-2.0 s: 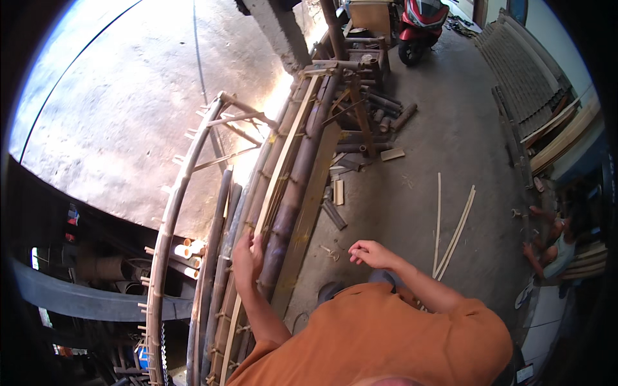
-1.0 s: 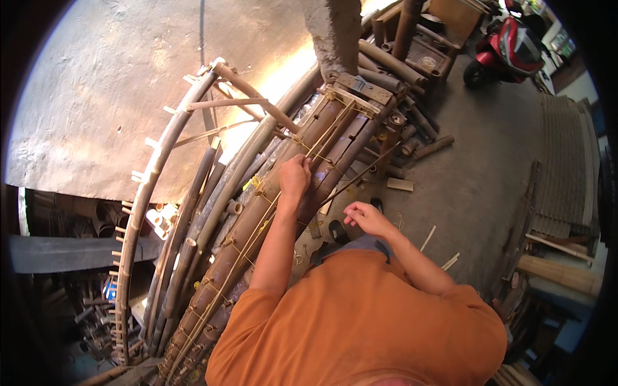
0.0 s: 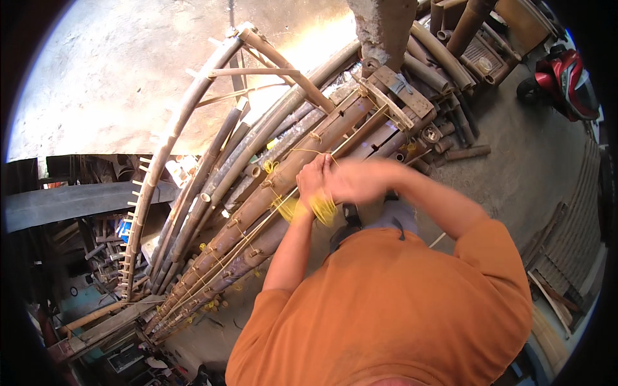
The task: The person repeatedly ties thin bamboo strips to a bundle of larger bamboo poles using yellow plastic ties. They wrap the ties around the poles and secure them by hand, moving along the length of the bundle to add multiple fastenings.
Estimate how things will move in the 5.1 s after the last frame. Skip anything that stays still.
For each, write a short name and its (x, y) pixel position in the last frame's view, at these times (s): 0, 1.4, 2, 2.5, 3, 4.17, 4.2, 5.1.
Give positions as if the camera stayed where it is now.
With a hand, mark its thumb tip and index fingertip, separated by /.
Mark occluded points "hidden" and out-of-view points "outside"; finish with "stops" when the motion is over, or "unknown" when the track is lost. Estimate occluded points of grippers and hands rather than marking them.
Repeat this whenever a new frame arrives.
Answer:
long thin bamboo strip: (270, 218) (307, 183) (308, 187) (320, 171) (332, 157) (332, 157) (332, 157) (240, 244)
yellow plastic tie: (379, 108) (407, 132) (344, 89) (358, 99) (369, 106) (371, 98) (370, 98) (384, 111)
yellow plastic tie: (314, 203) (334, 156) stops
yellow plastic tie: (277, 196) (277, 196) (277, 196) hidden hidden hidden hidden (285, 213)
left hand: (328, 157)/(326, 161) (379, 123)/(375, 121) (376, 119)/(377, 119) (324, 73)/(321, 73) (327, 60)/(323, 62) (340, 66)/(339, 58) (340, 65)/(339, 55) (278, 201)/(274, 191)
right hand: (327, 193)/(345, 195) (427, 132)/(421, 133) (361, 112)/(373, 116) (376, 164)/(381, 169) (362, 154)/(367, 158) (383, 168)/(391, 178) (384, 168)/(392, 178) (321, 217)/(312, 223)

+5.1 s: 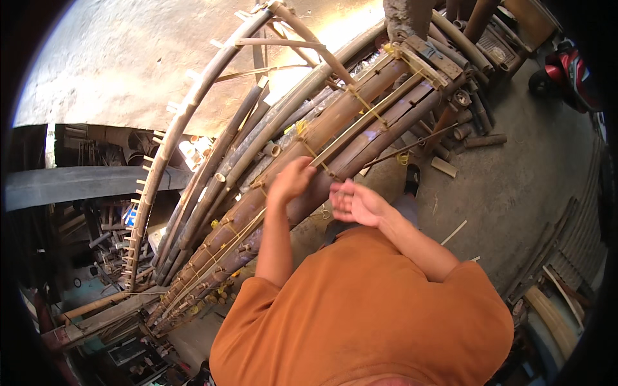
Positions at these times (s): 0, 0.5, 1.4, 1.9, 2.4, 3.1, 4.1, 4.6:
long thin bamboo strip: (265, 210) (269, 207) (285, 187) (285, 187) (238, 232) (261, 210) (242, 231) (258, 247)
yellow plastic tie: (322, 166) (304, 151) (314, 152) (319, 155) stops
yellow plastic tie: (274, 203) (274, 203) (274, 203) (274, 203) (281, 165) (275, 198) stops
yellow plastic tie: hidden (236, 229) (236, 229) (236, 229) (236, 229) hidden (215, 255) (242, 219)
left hand: (309, 163)/(303, 155) (319, 157)/(321, 158) (291, 115)/(292, 118) (266, 188)/(263, 183) (275, 194)/(278, 190) (248, 147)/(252, 149) (241, 229)/(243, 224) (226, 177)/(230, 176)
right hand: (356, 179)/(346, 185) (277, 130)/(296, 128) (316, 195)/(343, 204) (296, 239)/(295, 233) (239, 179)/(256, 177) (302, 245)/(312, 241) (227, 249)/(237, 245) (248, 266)/(258, 263)

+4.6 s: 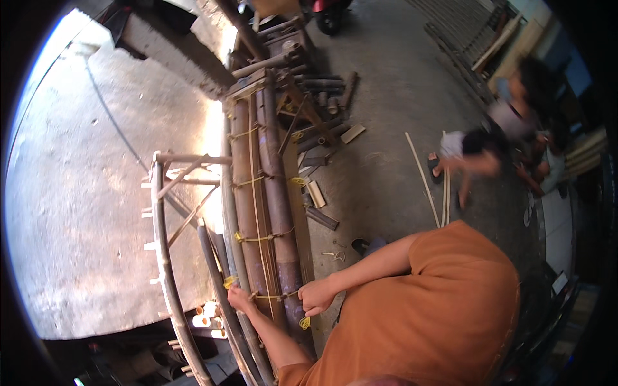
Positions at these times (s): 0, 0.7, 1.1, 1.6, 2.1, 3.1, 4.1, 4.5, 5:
long thin bamboo strip: (266, 270) (266, 270) (266, 270) (266, 270) (266, 270) (289, 370) (291, 354) (300, 383) outside
yellow plastic tie: (271, 296) (286, 287) (301, 287) (326, 279) (359, 237) (269, 294) stops
yellow plastic tie: hidden hidden hidden hidden hidden (270, 346) (282, 324) (278, 343) (278, 343)
yellow plastic tie: hidden hidden hidden hidden hidden (294, 371) (294, 371) (298, 370) outside
left hand: (233, 287)/(236, 286) (244, 297)/(249, 296) (268, 254)/(271, 255) (278, 217)/(279, 220) (237, 309)/(237, 309) (281, 334)/(282, 329) (225, 364)/(231, 363) (293, 372)/(290, 369) (290, 368)/(289, 370)
right hand: (310, 315)/(316, 307) (359, 204)/(351, 211) (368, 236)/(374, 252) (368, 239)/(374, 255) (368, 226)/(366, 232) (252, 342)/(257, 328) (362, 286)/(353, 294) (313, 358)/(311, 364) outside

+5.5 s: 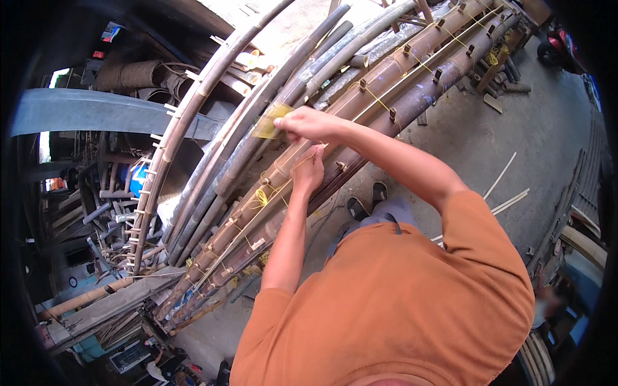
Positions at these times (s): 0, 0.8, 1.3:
long thin bamboo strip: (285, 186) (284, 184) (240, 228)
yellow plastic tie: (274, 124) (329, 143) (328, 146)
yellow plastic tie: (277, 193) (277, 193) (224, 213)
left hand: (320, 149)/(322, 147) (271, 128)/(271, 128) (280, 186)/(274, 173)
right hand: (278, 126)/(290, 140) (325, 228)/(323, 218) (235, 223)/(249, 220)

